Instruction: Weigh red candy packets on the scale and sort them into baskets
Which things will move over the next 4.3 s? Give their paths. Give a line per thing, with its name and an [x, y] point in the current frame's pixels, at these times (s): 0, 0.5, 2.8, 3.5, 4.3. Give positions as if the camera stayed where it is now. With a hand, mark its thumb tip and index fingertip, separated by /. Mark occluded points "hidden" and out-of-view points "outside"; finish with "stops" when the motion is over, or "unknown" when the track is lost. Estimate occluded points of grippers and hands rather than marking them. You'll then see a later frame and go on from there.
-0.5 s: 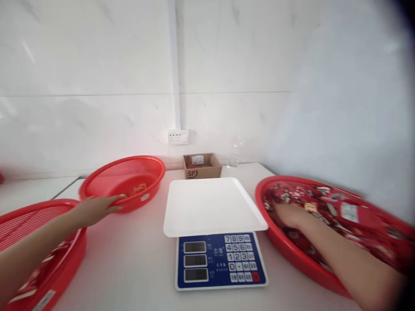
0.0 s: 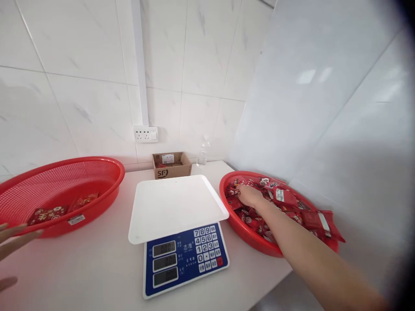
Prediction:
orange-red candy packet: hidden hidden [199, 209] [199, 209] [192, 214]
right hand: [238, 195]/[236, 193] [238, 185]/[239, 188] [231, 172]/[234, 177] [197, 185]/[196, 185] [186, 210]/[188, 197]

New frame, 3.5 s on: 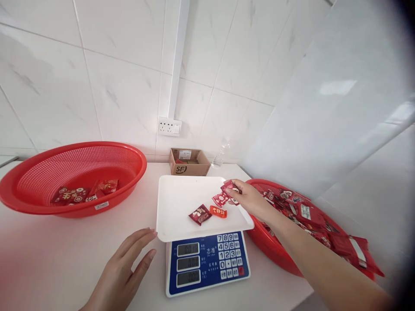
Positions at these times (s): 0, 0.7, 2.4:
orange-red candy packet: [219, 212] [213, 216] [209, 220]
red candy packet with white dots: [220, 199] [218, 195] [199, 191]
dark red candy packet with white label: [231, 189] hidden [211, 208]
right hand: [226, 188]/[223, 188] [211, 212]/[209, 198] [272, 194]/[264, 192]

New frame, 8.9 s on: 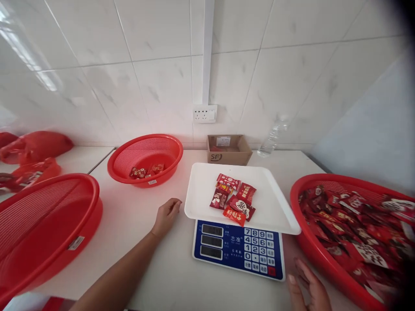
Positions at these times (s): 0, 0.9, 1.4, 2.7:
left hand: [180, 202]/[182, 205] [180, 206]/[184, 207] [182, 201]/[188, 192] [251, 214]/[255, 198]
right hand: [289, 271]/[295, 258] [300, 267]/[310, 259] [294, 271]/[291, 255] [288, 269]/[288, 259]

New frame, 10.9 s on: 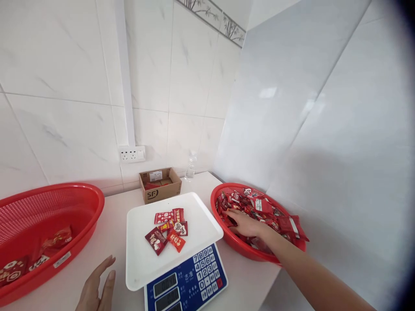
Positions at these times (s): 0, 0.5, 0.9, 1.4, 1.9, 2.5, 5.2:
left hand: [112, 267]/[111, 259] [109, 269]/[110, 261] [110, 268]/[111, 261] [111, 269]/[111, 262] [112, 268]/[113, 262] [112, 269]/[114, 263] outside
right hand: [230, 229]/[223, 212] [233, 201]/[235, 204] [226, 213]/[227, 208] [222, 215]/[223, 211] [233, 191]/[234, 200] [225, 212]/[226, 212] unknown

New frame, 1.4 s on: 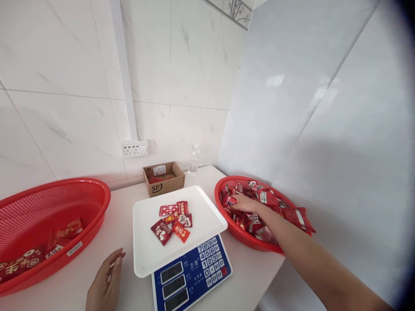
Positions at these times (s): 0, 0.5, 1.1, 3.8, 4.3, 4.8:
red plastic basket: hidden hidden hidden [25, 246] [42, 250] [41, 237]
left hand: [120, 258]/[120, 252] [121, 257]/[121, 252] [121, 258]/[123, 253] outside [66, 286]/[75, 259] [175, 245]/[173, 211]
right hand: [227, 208]/[227, 203] [237, 184]/[238, 193] [230, 205]/[230, 205] unknown

